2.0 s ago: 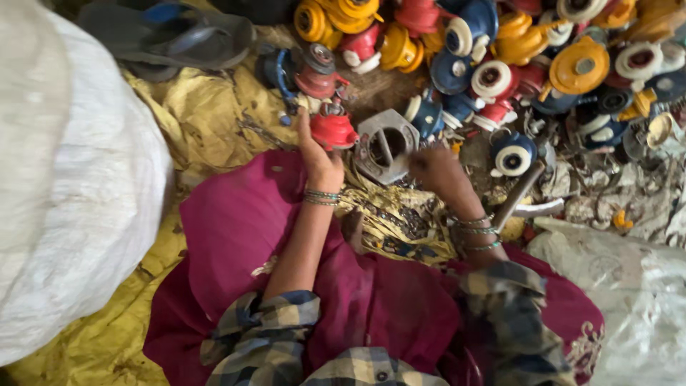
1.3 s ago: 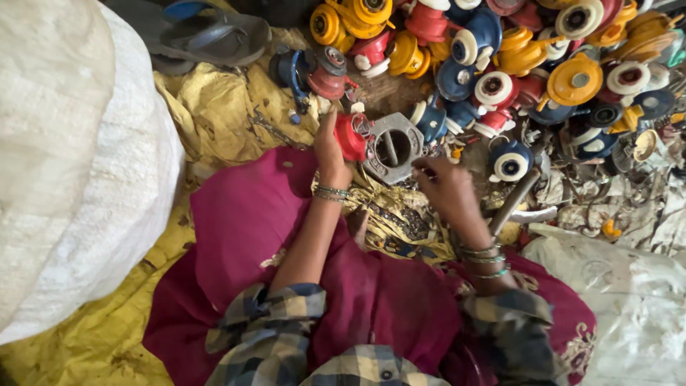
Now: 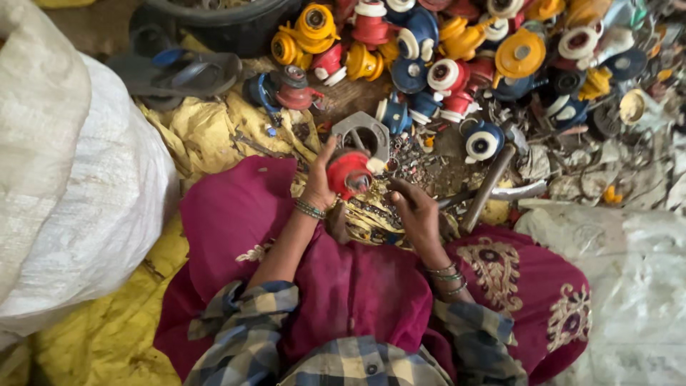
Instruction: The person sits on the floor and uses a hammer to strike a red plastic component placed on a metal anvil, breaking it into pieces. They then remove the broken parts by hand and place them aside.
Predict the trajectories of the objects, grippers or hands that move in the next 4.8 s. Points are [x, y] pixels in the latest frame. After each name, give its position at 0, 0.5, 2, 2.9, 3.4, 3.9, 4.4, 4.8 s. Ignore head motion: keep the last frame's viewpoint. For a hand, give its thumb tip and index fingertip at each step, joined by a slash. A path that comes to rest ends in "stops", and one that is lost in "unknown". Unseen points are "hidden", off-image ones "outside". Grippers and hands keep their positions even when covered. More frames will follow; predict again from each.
red gas regulator body: [349, 175] [365, 197] [367, 187] [383, 173] [327, 151] [315, 135] [314, 131] [326, 129]
left hand: [330, 140]/[352, 142] [351, 155]/[382, 171] [361, 160]/[371, 163] [388, 176]/[397, 167] [305, 136]/[322, 130] [286, 123]/[305, 116] [287, 120]/[303, 116] [300, 116]/[317, 110]
right hand: [397, 193]/[397, 179] [397, 191]/[391, 210] [397, 191]/[393, 201] [409, 182]/[406, 189] [387, 188]/[386, 166] [373, 188]/[362, 174] outside [433, 181]/[436, 170]

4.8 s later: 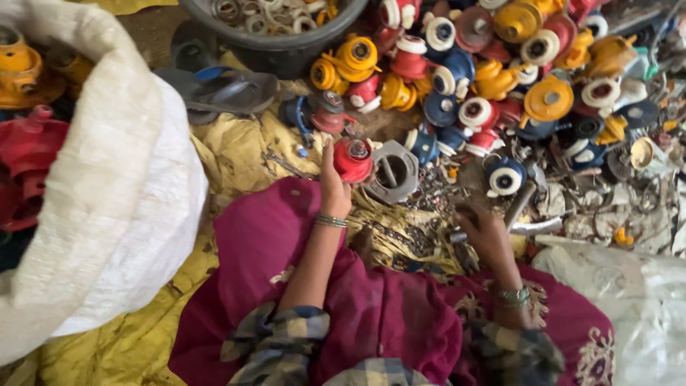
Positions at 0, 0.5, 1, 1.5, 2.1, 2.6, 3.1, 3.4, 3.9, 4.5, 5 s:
red gas regulator body: [353, 159] [365, 171] [356, 186] [358, 189] [358, 194] [355, 185] [360, 191] [358, 192] [358, 194] stops
wooden-handled hammer: [519, 204] [534, 196] [524, 206] [508, 208] stops
long curved metal blade: [517, 228] [517, 228] [517, 228] [526, 235] [528, 233] [555, 242] [439, 191] [390, 200] [381, 199] [397, 184] [392, 191]
left hand: [329, 146]/[344, 140] [374, 175]/[360, 156] [360, 173]/[353, 188] [349, 173]/[351, 181] [372, 200]/[356, 186] [372, 193]/[364, 191] [374, 210]/[356, 198] [376, 208]/[355, 200] [378, 205]/[350, 191] [380, 207]/[353, 194] [381, 208]/[356, 196]
right hand: [456, 215]/[459, 204] [494, 213]/[503, 212] [486, 227]/[514, 217] [495, 226]/[505, 226] [486, 224]/[508, 229] [526, 234]/[531, 236] [434, 231]/[444, 220] [406, 241]/[417, 223] [404, 238]/[414, 224] [413, 223]/[421, 214] [407, 225]/[414, 215]

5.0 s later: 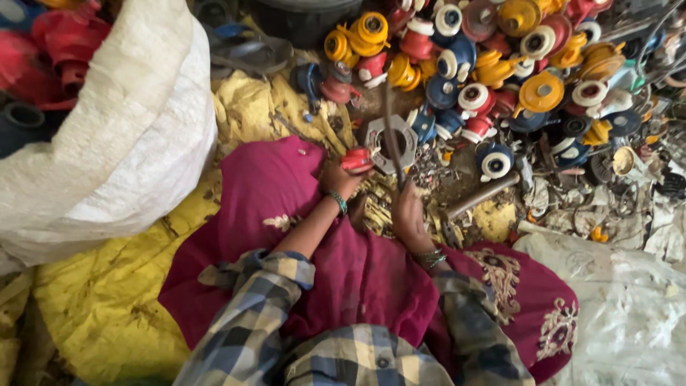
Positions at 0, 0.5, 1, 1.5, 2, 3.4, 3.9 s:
red gas regulator body: [356, 161] [356, 157] [357, 155] [358, 153] [375, 130] [409, 148] [387, 173]
long curved metal blade: [391, 139] [386, 141] [407, 130] [480, 163] [467, 162] stops
left hand: [375, 172]/[352, 159] [374, 169]/[356, 159] [373, 167]/[356, 156] [375, 165]/[359, 153] [384, 137]/[371, 111] [389, 153]/[396, 142] [390, 153]/[379, 151]
right hand: [398, 190]/[406, 180] [393, 190]/[404, 183] [403, 186]/[420, 178] [447, 198]/[457, 202] [425, 164]/[428, 148] [406, 166]/[413, 151] [380, 193]/[401, 166]

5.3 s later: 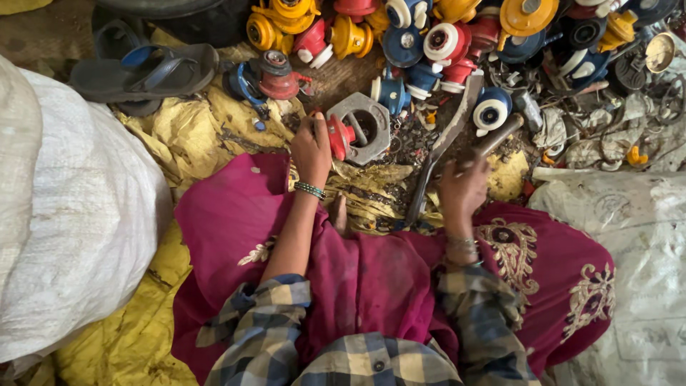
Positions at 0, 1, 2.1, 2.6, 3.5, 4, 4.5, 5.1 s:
red gas regulator body: [338, 137] [366, 156] [366, 144] [367, 146] [368, 145] [369, 144] [371, 149] [367, 151]
wooden-handled hammer: [491, 142] [499, 146] [407, 186] [410, 180] [523, 174] [499, 174] [421, 192] [452, 216]
left hand: [320, 116]/[322, 124] [353, 130]/[348, 136] [356, 127]/[352, 136] [356, 123]/[352, 134] [351, 123]/[351, 137] [355, 124]/[352, 137] [360, 130]/[355, 142] [341, 112]/[366, 131]
right hand: [452, 164]/[471, 153] [492, 148]/[482, 152] [406, 229]/[429, 197] [405, 218]/[424, 195] [445, 218]/[469, 200] [447, 222]/[465, 205] [410, 228]/[427, 210] [454, 225]/[441, 226]

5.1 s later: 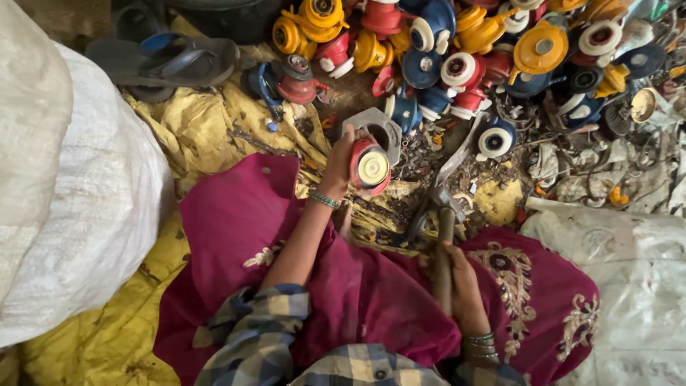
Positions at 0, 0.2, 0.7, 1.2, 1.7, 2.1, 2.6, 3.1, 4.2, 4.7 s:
red gas regulator body: [370, 167] [365, 166] [340, 146] [347, 143] [348, 143] [342, 151] [350, 167] [372, 181] [368, 196] [369, 194]
round red cap: [383, 81] [383, 81] [383, 81] [373, 83] [254, 278] hidden hidden hidden hidden hidden
curved red rim fragment: hidden hidden hidden hidden hidden hidden hidden hidden [399, 190] [389, 205]
left hand: [348, 126]/[371, 147] [342, 130]/[361, 140] [317, 128]/[329, 123] [318, 124]/[325, 116] [322, 130]/[333, 127] [316, 135]/[328, 133] [331, 141]/[345, 143] [354, 154]/[369, 159] [373, 165]/[380, 176] [369, 161]/[378, 170]
right hand: [448, 247]/[434, 247] [432, 250]/[453, 229] [379, 104]/[396, 72] [408, 95]/[412, 91] [362, 190]/[349, 182] [209, 319]/[194, 209] [383, 201]/[384, 187] [369, 208]/[397, 169] [409, 210]/[396, 179] [383, 212]/[391, 195]

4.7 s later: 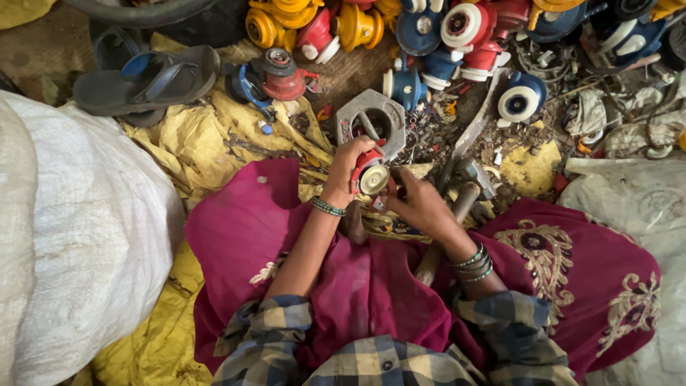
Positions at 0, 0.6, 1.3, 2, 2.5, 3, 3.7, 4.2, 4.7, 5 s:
red gas regulator body: [371, 176] [360, 166] [346, 128] [354, 138] [368, 148] [372, 150] [373, 148] [377, 164] [381, 160] [381, 159]
curved red rim fragment: [392, 186] [384, 177] [448, 163] outside hidden hidden hidden hidden hidden hidden
left hand: [366, 142]/[378, 149] [346, 134]/[360, 143] [325, 110]/[336, 104] [330, 107]/[335, 105] [353, 118]/[366, 119] [362, 124]/[374, 136] [362, 126]/[380, 136] [374, 131]/[385, 137] [372, 129]/[384, 136] [376, 128]/[386, 143]
right hand: [386, 195]/[393, 175] [388, 194]/[385, 185] [451, 178]/[440, 176] [200, 236]/[192, 147] [377, 181]/[381, 147] [388, 167]/[387, 159] [393, 160]/[394, 155] [383, 176]/[395, 146] [384, 174]/[389, 157] [388, 173]/[393, 159]

